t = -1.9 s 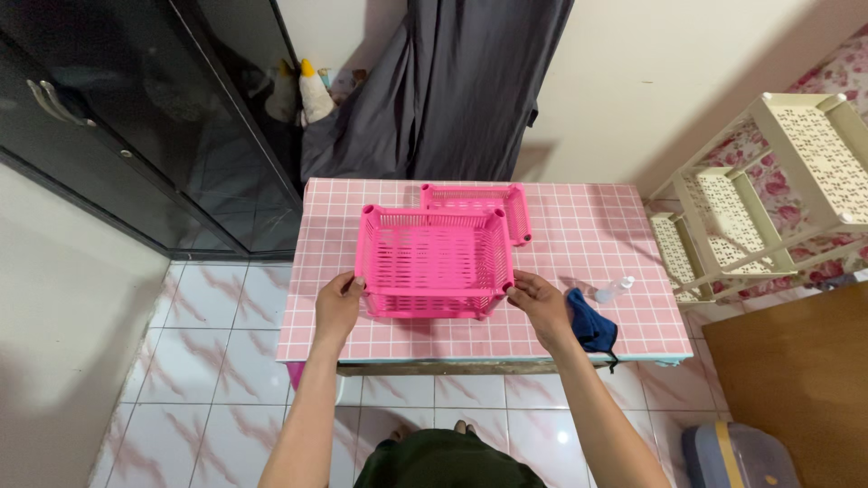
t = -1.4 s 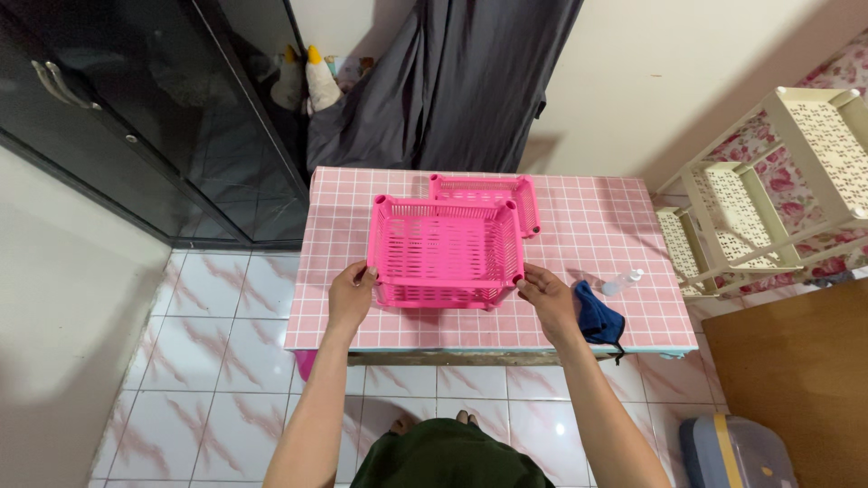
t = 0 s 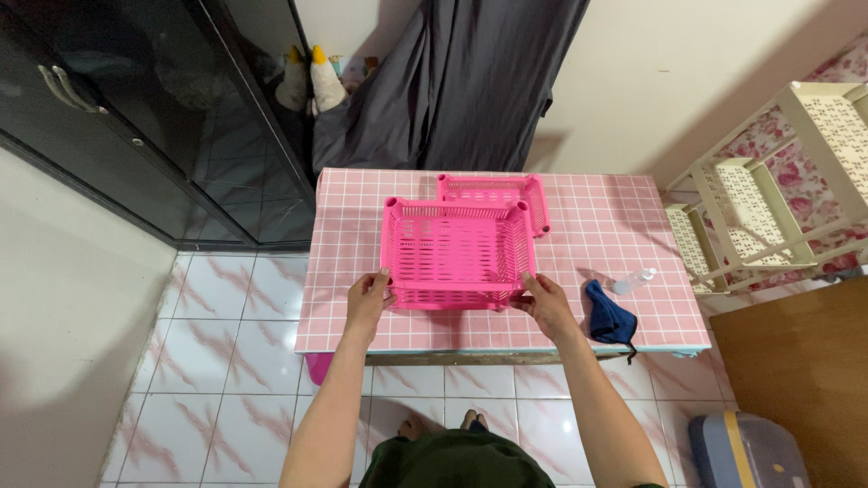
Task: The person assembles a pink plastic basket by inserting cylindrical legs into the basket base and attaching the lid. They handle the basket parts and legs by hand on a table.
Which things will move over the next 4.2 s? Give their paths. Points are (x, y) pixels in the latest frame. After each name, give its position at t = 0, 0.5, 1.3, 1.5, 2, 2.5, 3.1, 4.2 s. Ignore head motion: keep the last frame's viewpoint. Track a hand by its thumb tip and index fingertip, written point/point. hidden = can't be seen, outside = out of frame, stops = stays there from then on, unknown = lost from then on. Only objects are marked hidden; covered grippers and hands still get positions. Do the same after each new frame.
left hand: (384, 270)/(391, 278) (382, 273)/(389, 282) (373, 195)/(375, 199) (384, 199)/(391, 203) (384, 196)/(394, 204) (390, 198)/(394, 206) (390, 199)/(393, 206) (381, 237)/(395, 270)
right hand: (526, 275)/(520, 279) (525, 276)/(518, 279) (526, 197)/(521, 201) (517, 203)/(511, 207) (516, 202)/(508, 204) (514, 204)/(508, 209) (514, 203)/(509, 209) (506, 244)/(510, 273)

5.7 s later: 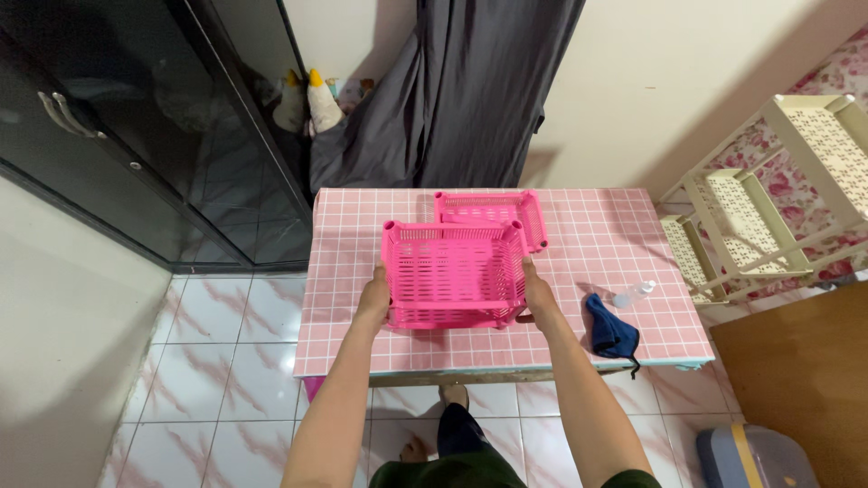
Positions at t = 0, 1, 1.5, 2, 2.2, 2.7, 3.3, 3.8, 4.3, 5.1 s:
single pink basket tray: (491, 214) (491, 214) (491, 214) (491, 214) (491, 214) (489, 221) (556, 198) (612, 230) (609, 247) (603, 249)
left hand: (378, 263)/(400, 290) (385, 260)/(369, 262) (461, 256)/(438, 231) (529, 218)/(510, 201) (502, 201)/(485, 191) (485, 201)/(468, 201) (547, 182)/(530, 173) (568, 240)/(550, 242) (563, 259)/(553, 262) (565, 224)/(543, 203)
right hand: (528, 258)/(514, 281) (555, 256)/(531, 273) (564, 254)/(555, 252) (564, 242)/(561, 245) (555, 239)/(553, 240) (536, 236)/(540, 237) (596, 227)/(594, 232) (668, 250)/(667, 250) (666, 262)/(664, 261) (609, 240)/(603, 228)

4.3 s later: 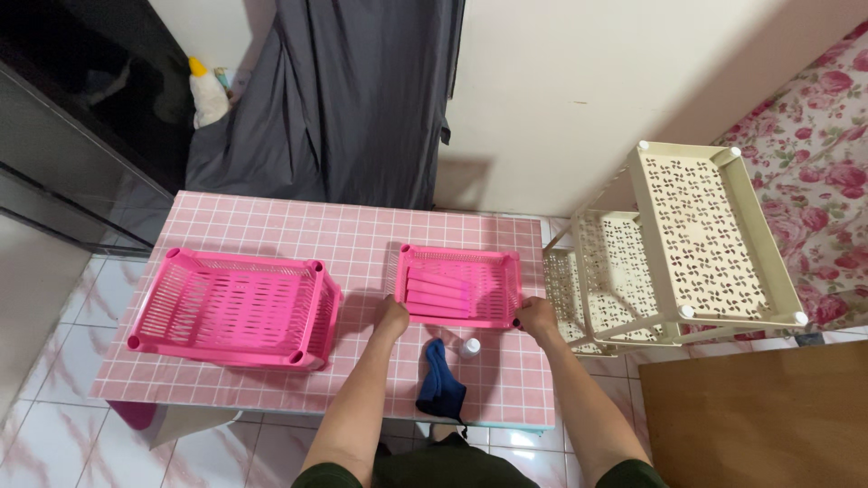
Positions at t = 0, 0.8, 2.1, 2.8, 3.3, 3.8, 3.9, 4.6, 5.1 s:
pink two-tier basket rack: (236, 310) (236, 310) (291, 261) stops
pink cylindrical leg: (438, 279) (438, 279) (438, 279) (438, 279) (438, 279) (441, 283) (443, 283) (440, 270) (410, 224)
left hand: (401, 299)/(395, 299) (298, 288)/(285, 258) (197, 262)/(205, 250) (201, 260)/(176, 242) (394, 307)/(400, 292) (418, 295)/(407, 270) (420, 291)/(408, 266) (426, 277)/(407, 261) (397, 244)/(400, 232)
right hand: (514, 311)/(515, 309) (393, 298)/(402, 280) (349, 280)/(363, 254) (367, 277)/(382, 254) (452, 280)/(454, 272) (464, 288)/(467, 280) (462, 289)/(465, 283) (460, 284)/(467, 277) (407, 258)/(413, 247)

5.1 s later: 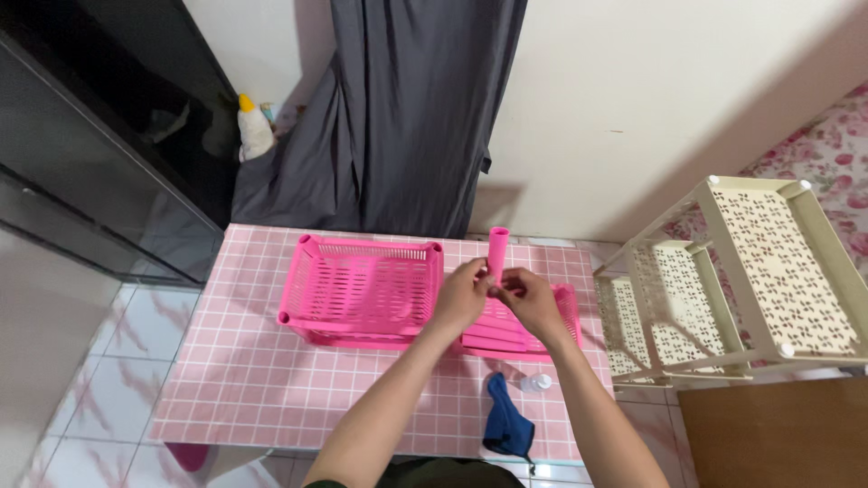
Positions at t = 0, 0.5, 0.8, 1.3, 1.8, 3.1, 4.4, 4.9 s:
pink cylindrical leg: (496, 256) (456, 229) (455, 229) (448, 225) (436, 237) stops
pink cylindrical leg: (494, 323) (494, 323) (494, 323) (494, 323) (494, 323) (494, 323) (499, 328) (512, 302)
left hand: (490, 277)/(490, 264) (425, 275)/(415, 242) (423, 280)/(419, 243) (411, 273)/(418, 232) (431, 262)/(414, 214) (427, 214)/(440, 225) (489, 328)/(472, 309) (502, 290)/(499, 270)
right hand: (495, 290)/(499, 279) (443, 242)/(449, 238) (446, 245)/(452, 238) (437, 243)/(447, 238) (433, 254)/(442, 237) (442, 219)/(432, 229) (522, 325)/(519, 329) (520, 314)/(529, 307)

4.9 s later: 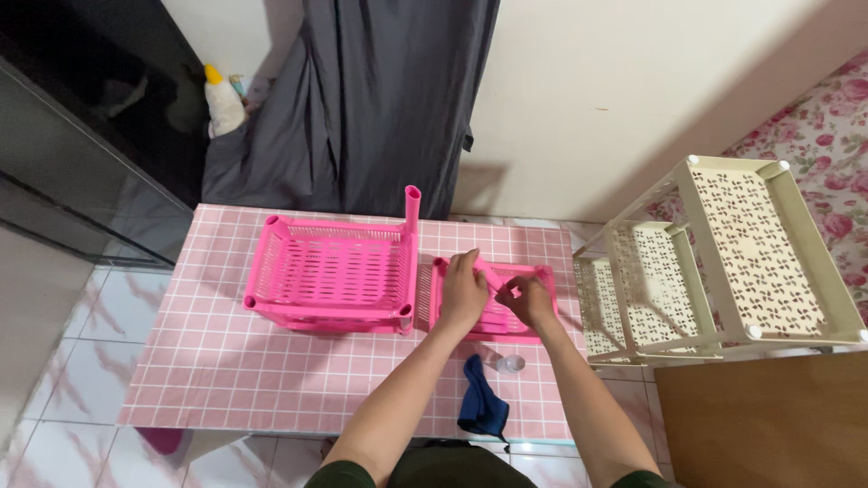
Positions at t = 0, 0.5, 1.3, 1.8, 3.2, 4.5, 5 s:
pink cylindrical leg: (494, 282) (434, 284) (413, 293) (414, 290) (401, 304) stops
left hand: (479, 273)/(475, 252) (431, 275)/(436, 258) (382, 320)/(385, 280) (387, 331)/(383, 296) (398, 280)/(416, 298) (435, 347)/(433, 343) (466, 313)/(452, 313)
right hand: (498, 295)/(507, 289) (434, 307)/(440, 289) (405, 313)/(416, 292) (400, 313)/(411, 294) (425, 283)/(418, 282) (490, 294)/(488, 293) (508, 318)/(508, 328)

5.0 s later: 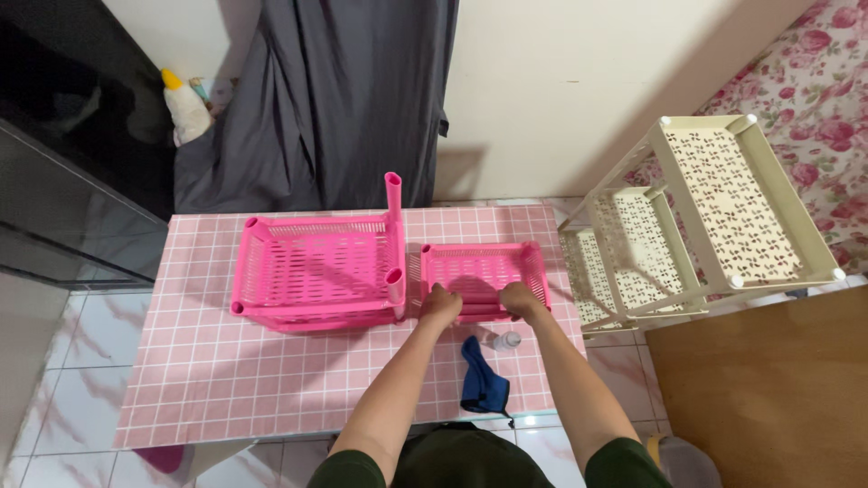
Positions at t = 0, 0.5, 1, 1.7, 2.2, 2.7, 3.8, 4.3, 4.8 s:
pink two-tier basket rack: (321, 272) (321, 272) (321, 272) (321, 272) (315, 274) (315, 274) (283, 279) stops
pink cylindrical leg: (479, 300) (476, 264) (479, 251) (235, 301) (217, 281) (209, 285) (189, 295) stops
left hand: (455, 291)/(442, 292) (459, 273)/(441, 255) (479, 263)/(468, 227) (241, 315)/(224, 278) (223, 317)/(221, 297) (225, 311)/(227, 296) (196, 267)/(219, 263) (199, 267)/(217, 263) (190, 266)/(224, 270)
right hand: (497, 291)/(497, 302) (501, 269)/(504, 273) (499, 279)/(496, 267) (280, 329)/(287, 314) (222, 301)/(238, 287) (219, 305)/(230, 292) (218, 310)/(223, 298) (216, 311)/(225, 301) (219, 315)/(237, 284)

